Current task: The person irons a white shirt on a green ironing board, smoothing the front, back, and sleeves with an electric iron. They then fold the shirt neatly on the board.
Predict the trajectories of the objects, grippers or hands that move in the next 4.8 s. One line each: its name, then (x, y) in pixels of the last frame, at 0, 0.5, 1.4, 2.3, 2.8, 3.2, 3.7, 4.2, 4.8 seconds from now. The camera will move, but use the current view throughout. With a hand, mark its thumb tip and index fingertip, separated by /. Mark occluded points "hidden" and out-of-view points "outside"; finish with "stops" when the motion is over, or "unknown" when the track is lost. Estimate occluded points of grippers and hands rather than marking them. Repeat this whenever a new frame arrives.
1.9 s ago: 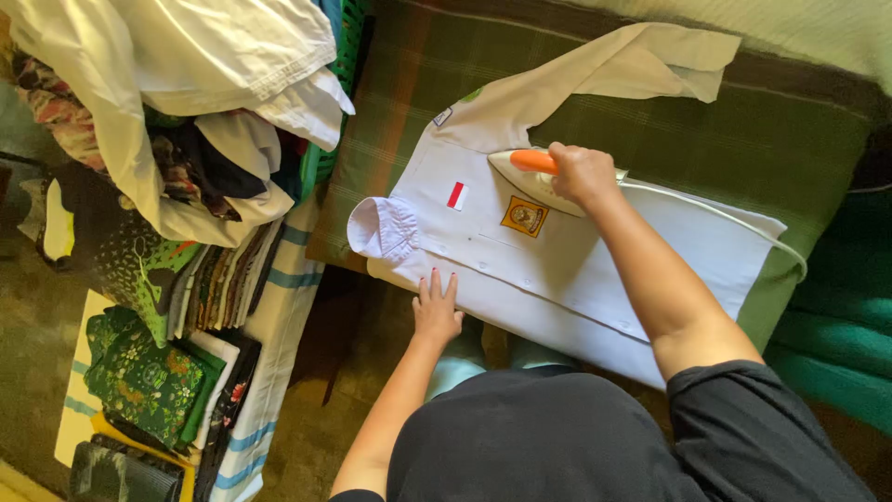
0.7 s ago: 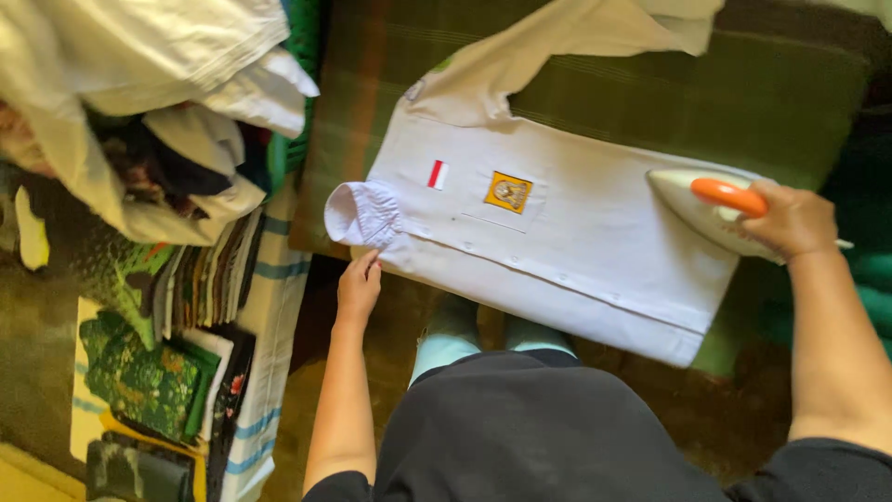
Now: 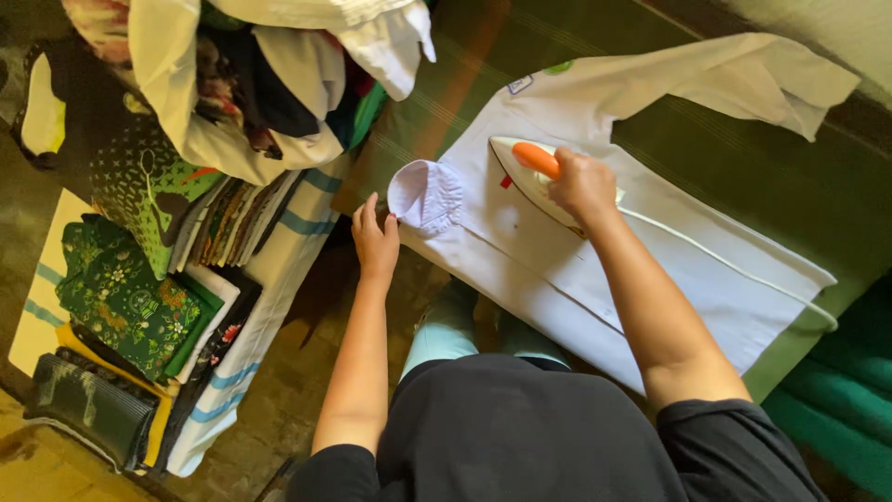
white electric iron with orange handle: (546, 176) (532, 173) (468, 142) (540, 169) (586, 169) (633, 193) (680, 235) (766, 306) (753, 300)
left hand: (393, 218)/(376, 194) (413, 199)/(408, 190) (409, 191)/(404, 187) (410, 191)/(404, 188) (406, 188)/(404, 184) (412, 244)/(384, 225) (462, 293)/(445, 260) (467, 296)/(451, 265) (470, 303)/(457, 266)
right hand: (553, 186)/(562, 167) (540, 186)/(549, 171) (483, 152)/(485, 135) (556, 184)/(563, 168) (602, 182)/(613, 169) (651, 202)/(659, 189) (691, 246)/(706, 231) (773, 318)/(792, 306) (757, 318)/(775, 307)

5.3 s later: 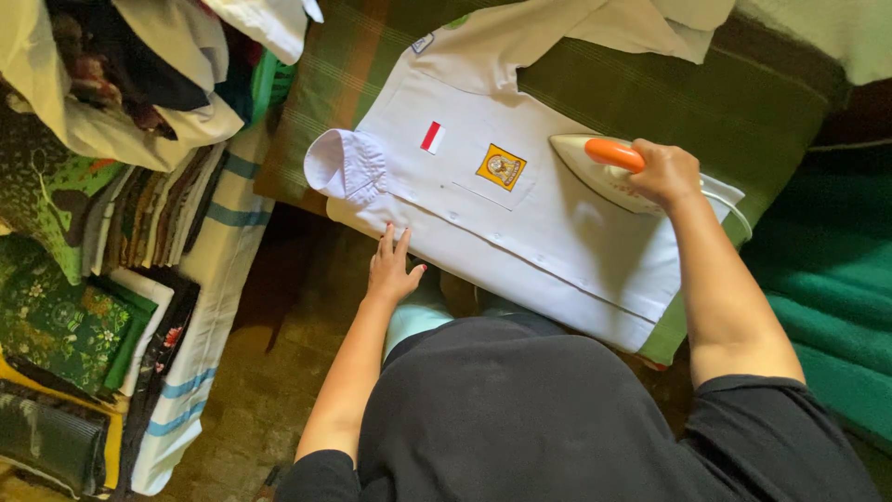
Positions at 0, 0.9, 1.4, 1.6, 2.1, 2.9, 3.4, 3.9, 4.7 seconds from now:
white electric iron with orange handle: (619, 169) (585, 179) (689, 244) (690, 246) (666, 241) (577, 206) (504, 184) (523, 196) (661, 278)
right hand: (637, 183)/(637, 162) (593, 194)/(605, 176) (701, 256)/(712, 244) (705, 261)/(710, 249) (684, 255)/(685, 240) (596, 224)/(595, 202) (518, 194)/(519, 178) (539, 204)/(539, 191) (680, 289)/(681, 278)

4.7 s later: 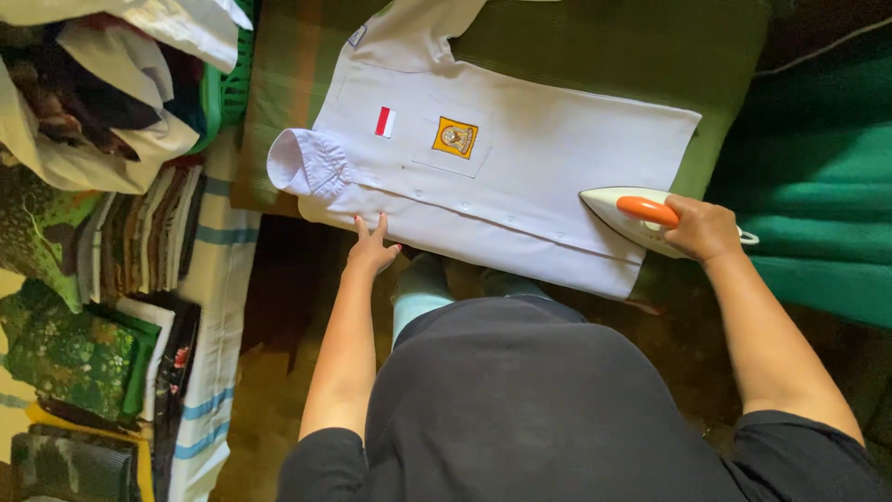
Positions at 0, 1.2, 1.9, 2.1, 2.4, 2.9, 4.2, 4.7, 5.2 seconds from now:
white electric iron with orange handle: (652, 219) (533, 193) (644, 216) (585, 195) (493, 166) (455, 167) (700, 170) (573, 177) (453, 198)
left hand: (394, 250)/(381, 214) (391, 245)/(380, 217) (393, 252)/(380, 216) (394, 249)/(379, 222) (389, 247)/(378, 225) (381, 221)/(378, 194) (386, 215)/(375, 190) (371, 212)/(366, 187) (367, 211)/(366, 182)
right hand: (673, 226)/(673, 215) (536, 199)/(537, 185) (659, 224)/(661, 213) (595, 209)/(595, 190) (492, 174)/(490, 159) (447, 165)/(441, 156) (719, 174)/(731, 167) (581, 186)/(576, 168) (452, 202)/(443, 190)

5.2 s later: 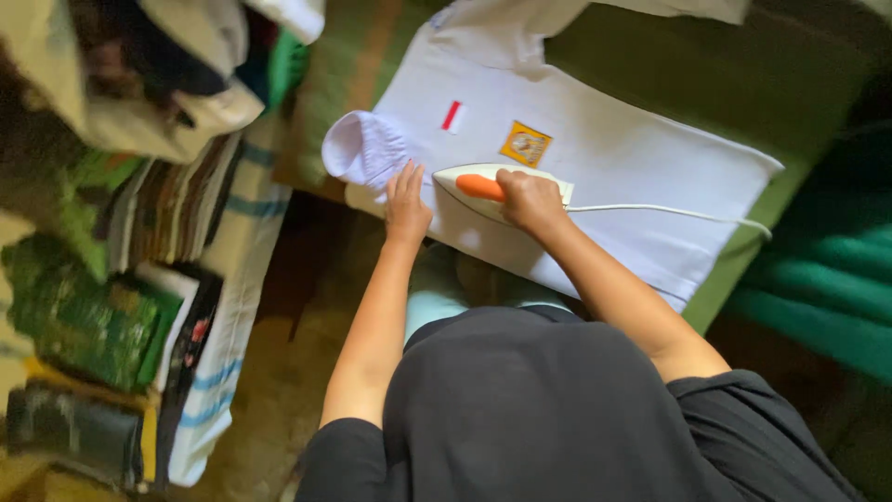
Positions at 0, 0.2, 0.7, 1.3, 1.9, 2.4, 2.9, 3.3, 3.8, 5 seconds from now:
white electric iron with orange handle: (498, 191) (541, 211) (654, 256) (721, 164) (797, 107) (805, 94) stops
white long-sleeved shirt with badges: (557, 176) (557, 176) (557, 176) (557, 176) (557, 176) (516, 192) (538, 184) (501, 186) (635, 238) (732, 201)
left hand: (418, 196)/(422, 166) (433, 195)/(421, 170) (445, 202)/(418, 172) (438, 210)/(415, 181) (359, 271)/(345, 262) (349, 253)/(348, 245) (386, 265)/(380, 259) (311, 246)/(328, 239) outside unknown
right hand: (510, 199)/(502, 185) (563, 223)/(559, 206) (701, 270)/(709, 262) (783, 176)/(792, 163) (734, 57)/(745, 33) (422, 85)/(398, 51) (429, 90)/(441, 85) (543, 98)/(545, 100) outside (675, 356)/(679, 351)

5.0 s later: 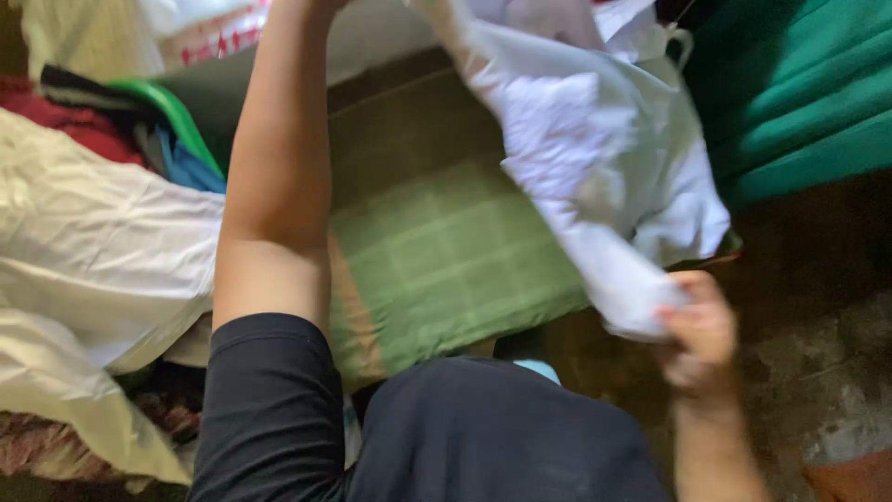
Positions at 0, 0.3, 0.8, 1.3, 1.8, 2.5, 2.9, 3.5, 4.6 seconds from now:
white long-sleeved shirt with badges: (613, 153) (537, 167) (528, 184) (533, 204) (505, 202) (495, 216) (501, 205) (504, 212) (515, 187)
right hand: (657, 316)/(660, 308) (473, 327)/(469, 313) (404, 342)/(394, 323) (504, 293)/(507, 297) (645, 263)/(639, 249) (710, 258)/(733, 242) (718, 265)/(718, 260) (727, 207)/(730, 204) (595, 45)/(600, 36)

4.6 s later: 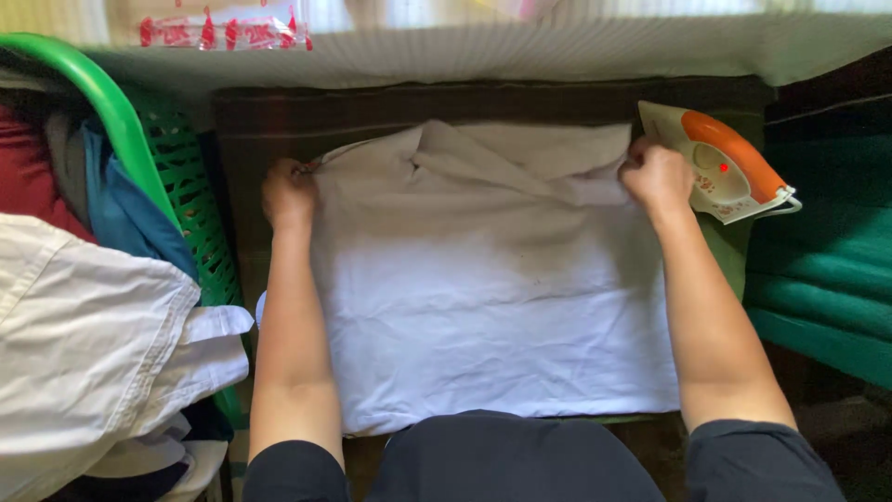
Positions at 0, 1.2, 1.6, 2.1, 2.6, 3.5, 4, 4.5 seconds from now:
white electric iron with orange handle: (716, 165) (716, 165) (729, 155) (724, 272) (669, 309) (474, 365) (393, 398) (398, 370)
left hand: (303, 177)/(306, 172) (352, 151)/(345, 147) (346, 170)/(330, 143) (370, 393)/(361, 376) (375, 406)/(356, 402) (355, 413)/(355, 407) (385, 402)/(378, 403) (374, 415)/(369, 414)
right hand: (625, 177)/(631, 164) (642, 153)/(654, 133) (731, 153)/(752, 121) (716, 290)/(744, 274) (695, 319)/(692, 300) (487, 382)/(476, 369) (397, 409)/(386, 400) (409, 381)/(392, 374)

